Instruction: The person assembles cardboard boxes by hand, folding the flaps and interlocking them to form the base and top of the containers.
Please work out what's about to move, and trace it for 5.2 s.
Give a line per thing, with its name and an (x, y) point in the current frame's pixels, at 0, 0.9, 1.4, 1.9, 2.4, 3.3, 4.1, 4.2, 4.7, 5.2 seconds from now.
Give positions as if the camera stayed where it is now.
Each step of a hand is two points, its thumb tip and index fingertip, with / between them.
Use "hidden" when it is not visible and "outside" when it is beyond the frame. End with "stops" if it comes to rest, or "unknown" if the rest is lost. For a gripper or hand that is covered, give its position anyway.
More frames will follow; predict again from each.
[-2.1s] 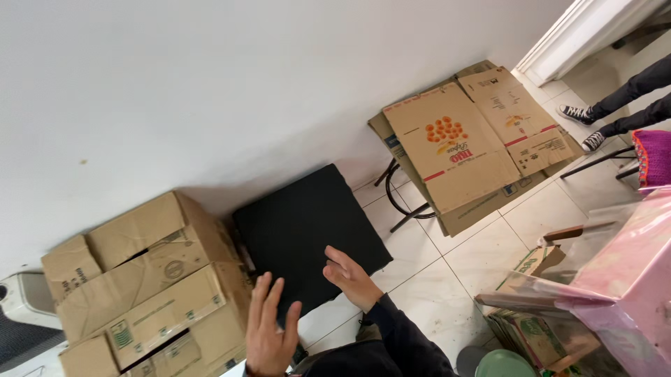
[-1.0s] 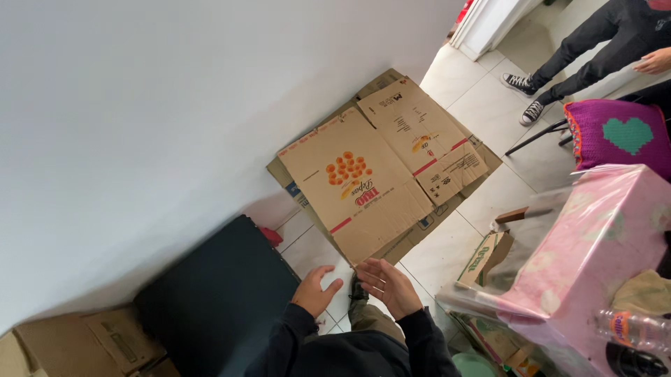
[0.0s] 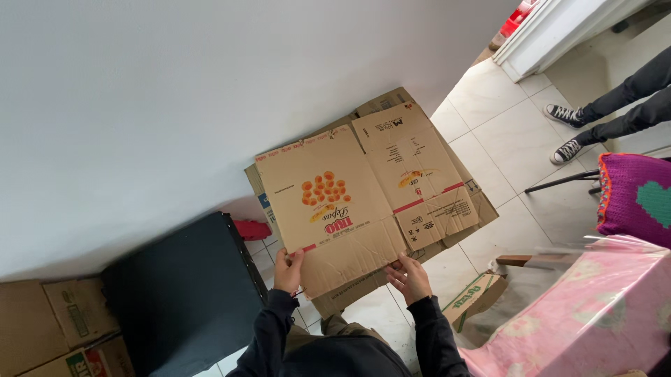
Trio cardboard box with orange cookie print: (365, 194) (294, 244) (210, 310) (181, 344) (170, 332) (134, 335) (129, 336) (126, 337) (146, 328) (171, 316)
left hand: (301, 245)/(296, 245) (214, 302)/(216, 294) outside outside outside outside/(99, 366) (141, 358)/(105, 330) (121, 374)/(87, 337) (191, 316)/(157, 287) (198, 249)/(190, 240)
right hand: (400, 251)/(400, 257) (356, 280)/(363, 267) (278, 318)/(288, 299) (241, 319)/(256, 299) (222, 319)/(241, 293) (246, 303)/(243, 292) (181, 329)/(191, 276) (201, 318)/(196, 273) (185, 328)/(195, 276) (219, 317)/(209, 269)

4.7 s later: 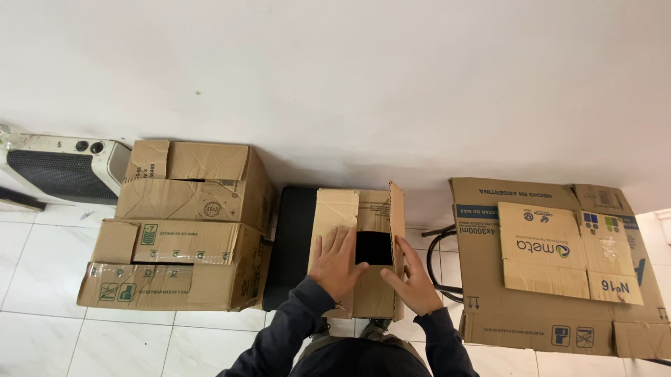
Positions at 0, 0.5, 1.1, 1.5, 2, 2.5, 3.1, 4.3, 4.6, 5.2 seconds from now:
left hand: (368, 263)/(353, 225) (385, 216)/(382, 206) (370, 197)/(359, 202) (366, 243)/(366, 236) (349, 243)/(335, 229) (354, 234)/(361, 217) (330, 238)/(323, 233) (313, 282)/(324, 263) (329, 323)/(306, 270) (313, 284)/(306, 284)
right hand: (383, 270)/(397, 236) (406, 279)/(412, 238) (371, 293)/(368, 255) (363, 284)/(360, 249) (354, 276)/(362, 284) (339, 297)/(361, 294) (401, 243)/(405, 244) (368, 248)/(397, 229) (401, 233)/(412, 196) (392, 221)/(379, 190)

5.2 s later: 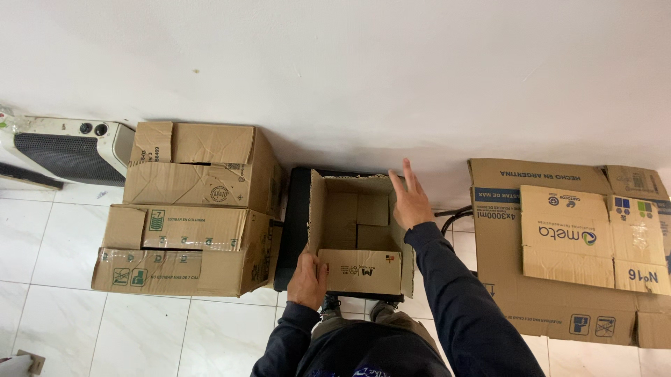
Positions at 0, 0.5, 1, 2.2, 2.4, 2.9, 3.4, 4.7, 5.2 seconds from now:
Trio cardboard box with orange cookie print: (361, 235) (365, 241) (365, 238) (366, 240) (365, 242) (361, 242) (365, 238) (375, 248) (388, 247)
left hand: (323, 266)/(316, 265) (372, 273)/(363, 242) (378, 213)/(381, 194) (386, 192)/(375, 196) (382, 188)/(373, 188) (378, 216)/(381, 208) (349, 253)/(355, 231) (379, 303)/(364, 302) (348, 242)/(328, 230)
right hand: (404, 203)/(391, 170) (380, 219)/(392, 182) (403, 233)/(403, 202) (401, 238)/(390, 222) (390, 237)/(384, 226) (361, 261)/(365, 225) (339, 260)/(344, 246) (410, 272)/(435, 264) (400, 261)/(420, 267)

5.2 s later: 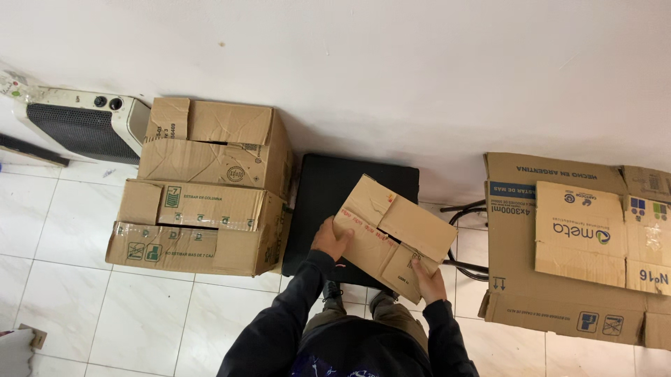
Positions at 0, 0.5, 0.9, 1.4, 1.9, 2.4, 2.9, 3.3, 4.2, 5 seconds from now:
Trio cardboard box with orange cookie print: (391, 238) (403, 198) (305, 136) (163, 99) (232, 120) (146, 130) stops
small Meta No. 16 cardboard box: (605, 238) (605, 238) (605, 238) (605, 238) (605, 238) (605, 238) (605, 238) (605, 238) (585, 257) (378, 234)
left hand: (354, 229)/(334, 217) (326, 205)/(316, 203) (189, 167)/(181, 144) (31, 109)/(44, 103) (139, 110)/(146, 103) (141, 196)/(101, 172) (395, 282)/(405, 253) (468, 288)/(473, 263) (493, 268)/(499, 262) (328, 259)/(327, 256)
right hand: (405, 249)/(424, 257) (481, 214)/(459, 211) (403, 184)/(394, 146) (237, 126)/(241, 101) (282, 156)/(295, 138) (243, 194)/(265, 158) (455, 258)/(407, 229) (526, 287)/(513, 279) (578, 302)/(547, 304) (408, 271)/(409, 253)

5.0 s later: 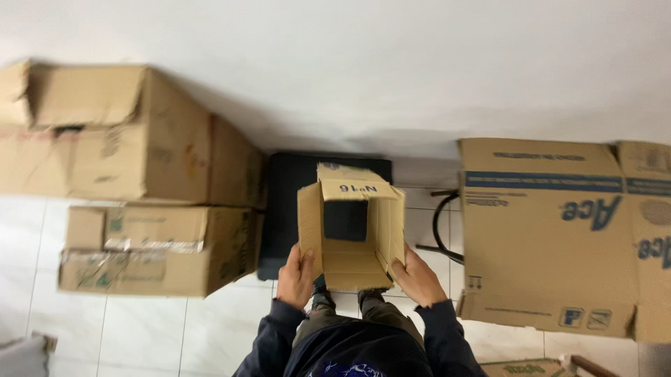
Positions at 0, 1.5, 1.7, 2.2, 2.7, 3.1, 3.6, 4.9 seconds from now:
small Meta No. 16 cardboard box: (351, 228) (340, 238) (339, 238) (346, 237) (347, 240) (345, 242) (349, 237) (346, 245)
left hand: (310, 252)/(311, 248) (317, 270)/(303, 239) (314, 278)/(312, 237) (354, 238)/(349, 210) (356, 205)/(348, 203) (346, 240)/(358, 229) (344, 243)/(334, 225) (337, 259)/(318, 230)
right hand: (394, 258)/(396, 239) (325, 239)/(331, 219) (352, 232)/(368, 205) (355, 246)/(362, 221) (366, 261)/(355, 240) (346, 269)/(354, 259) (364, 268)/(356, 260) (353, 250)/(374, 239)

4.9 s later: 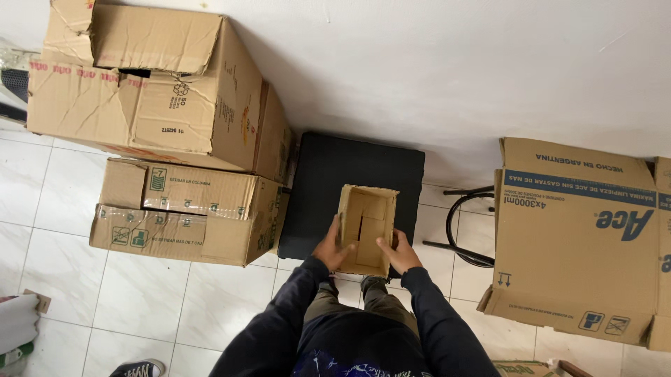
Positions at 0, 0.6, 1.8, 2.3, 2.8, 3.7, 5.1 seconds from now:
small Meta No. 16 cardboard box: (366, 230) (367, 230) (359, 230) (364, 235) (366, 229) (372, 231) (66, 47)
left hand: (356, 243)/(338, 213) (351, 247)/(344, 238) (368, 201)/(364, 196) (348, 250)/(356, 231) (357, 236)/(346, 224) (359, 224)/(348, 196) outside
right hand: (373, 235)/(392, 228) (379, 211)/(389, 204) (359, 242)/(361, 222) (362, 262)/(351, 241) (361, 261)/(361, 245) (384, 258)/(410, 234) (154, 124)/(157, 55)

